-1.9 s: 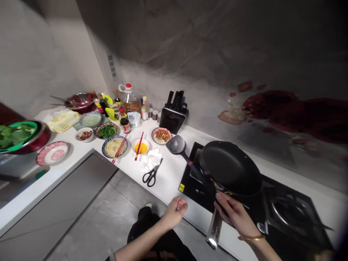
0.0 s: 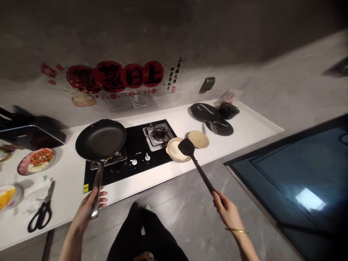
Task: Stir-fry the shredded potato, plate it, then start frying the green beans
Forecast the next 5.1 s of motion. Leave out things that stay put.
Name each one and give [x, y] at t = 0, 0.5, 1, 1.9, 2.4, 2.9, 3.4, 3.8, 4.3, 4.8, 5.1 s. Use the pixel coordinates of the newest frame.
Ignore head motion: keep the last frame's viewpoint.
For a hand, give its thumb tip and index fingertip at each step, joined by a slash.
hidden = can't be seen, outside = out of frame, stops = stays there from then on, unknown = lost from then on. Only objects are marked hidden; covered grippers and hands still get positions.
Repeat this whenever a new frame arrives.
black spatula with red band: [197, 165] [196, 158] [199, 158] [199, 160] [206, 152] [142, 137] [121, 144] [123, 143] [114, 139] [117, 145] [111, 140]
lump of white lard: hidden hidden hidden [180, 154] [185, 143] [115, 131] [103, 147] [101, 147] [96, 143] [94, 147] [95, 146]
left hand: [100, 188]/[102, 187] [132, 180]/[126, 175] [166, 185]/[159, 181] [166, 193]/[161, 188] [165, 194]/[160, 189] [119, 217]/[115, 211] [65, 221]/[64, 213] [70, 217]/[70, 209] [66, 223]/[66, 215] stops
right hand: [212, 193]/[210, 191] [219, 176]/[215, 176] [220, 169]/[215, 170] [222, 169]/[219, 173] [228, 163]/[222, 166] [160, 144]/[162, 147] [135, 153]/[137, 150] [141, 144]/[139, 140] [126, 139]/[125, 136] [132, 142]/[130, 138] [124, 140]/[122, 137]

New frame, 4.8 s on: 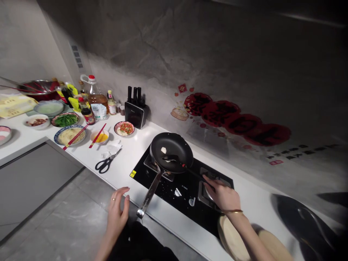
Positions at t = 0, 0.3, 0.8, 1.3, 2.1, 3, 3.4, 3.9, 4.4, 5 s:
black spatula with red band: [185, 167] [183, 159] [190, 172] [185, 161] [184, 153] [195, 171] [209, 189] outside outside outside
left hand: [127, 197]/[129, 191] [128, 198]/[130, 192] [128, 199]/[130, 193] [121, 204]/[122, 197] [124, 206]/[126, 198] [134, 201]/[136, 194] [140, 206]/[144, 199] outside/[206, 258] outside outside
right hand: [205, 181]/[202, 175] [197, 171]/[195, 165] [213, 187]/[209, 180] [201, 172]/[198, 167] [196, 164]/[194, 159] [213, 197]/[209, 194] [231, 227]/[220, 229] outside outside outside

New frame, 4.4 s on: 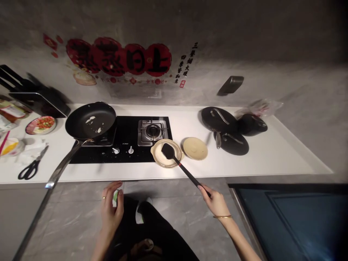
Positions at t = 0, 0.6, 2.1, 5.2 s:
black spatula with red band: [181, 166] [183, 168] [178, 170] outside
left hand: [120, 192]/[122, 185] [120, 191]/[122, 185] [117, 194]/[119, 187] outside
right hand: [200, 186]/[197, 186] [202, 185]/[207, 197] [198, 186]/[203, 197] outside

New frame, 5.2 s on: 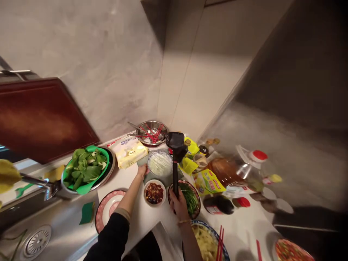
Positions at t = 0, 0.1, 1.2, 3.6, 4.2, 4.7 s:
black spatula with red band: [175, 167] [175, 155] [170, 149] hidden hidden hidden
blue-and-white bowl for green beans: [160, 164] [160, 164] [158, 161] [159, 162] [188, 213] outside
right hand: [169, 190]/[170, 192] [168, 175]/[171, 180] [164, 169]/[166, 172] unknown

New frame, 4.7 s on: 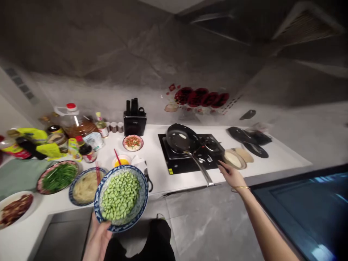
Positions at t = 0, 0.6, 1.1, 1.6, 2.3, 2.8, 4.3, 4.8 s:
black spatula with red band: [204, 147] [207, 142] [209, 146] [197, 137] [211, 146] [212, 145] [218, 141] [217, 142]
blue-and-white bowl for green beans: [121, 198] [178, 199] [178, 202] [177, 201] [175, 189] hidden [173, 146] [187, 126]
left hand: [109, 214]/[101, 200] [182, 213]/[162, 206] [181, 217]/[163, 210] [178, 216]/[161, 208] [174, 201]/[161, 195] unknown
right hand: [218, 166]/[216, 162] [218, 147]/[214, 145] [222, 151]/[216, 148] [206, 142]/[202, 140] [229, 152]/[223, 149] [232, 160]/[228, 156] [236, 157]/[230, 151] [231, 155]/[225, 150]

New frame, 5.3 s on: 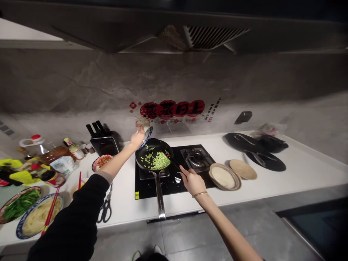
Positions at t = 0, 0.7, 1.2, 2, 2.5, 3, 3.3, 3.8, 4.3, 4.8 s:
black spatula with red band: [171, 159] [170, 156] [169, 161] [172, 162] [173, 174] [173, 171] [170, 166] [175, 171] [162, 164] [171, 163]
blue-and-white bowl for green beans: [145, 138] [141, 137] [114, 183] [118, 196] stops
left hand: [140, 136]/[142, 126] [135, 136]/[133, 130] [110, 192]/[104, 188] [116, 206]/[111, 202] [124, 210]/[119, 200] [188, 225]/[180, 200] [161, 215]/[164, 219] [155, 232]/[159, 240] [153, 251]/[157, 247] [159, 251]/[163, 246]
right hand: [183, 173]/[180, 166] [181, 176]/[176, 166] [178, 164]/[176, 164] [187, 168]/[185, 164] [190, 190]/[188, 184] [185, 177]/[181, 172] [179, 167]/[177, 166] [192, 176]/[187, 172] [173, 167]/[171, 165] [183, 165]/[181, 163]

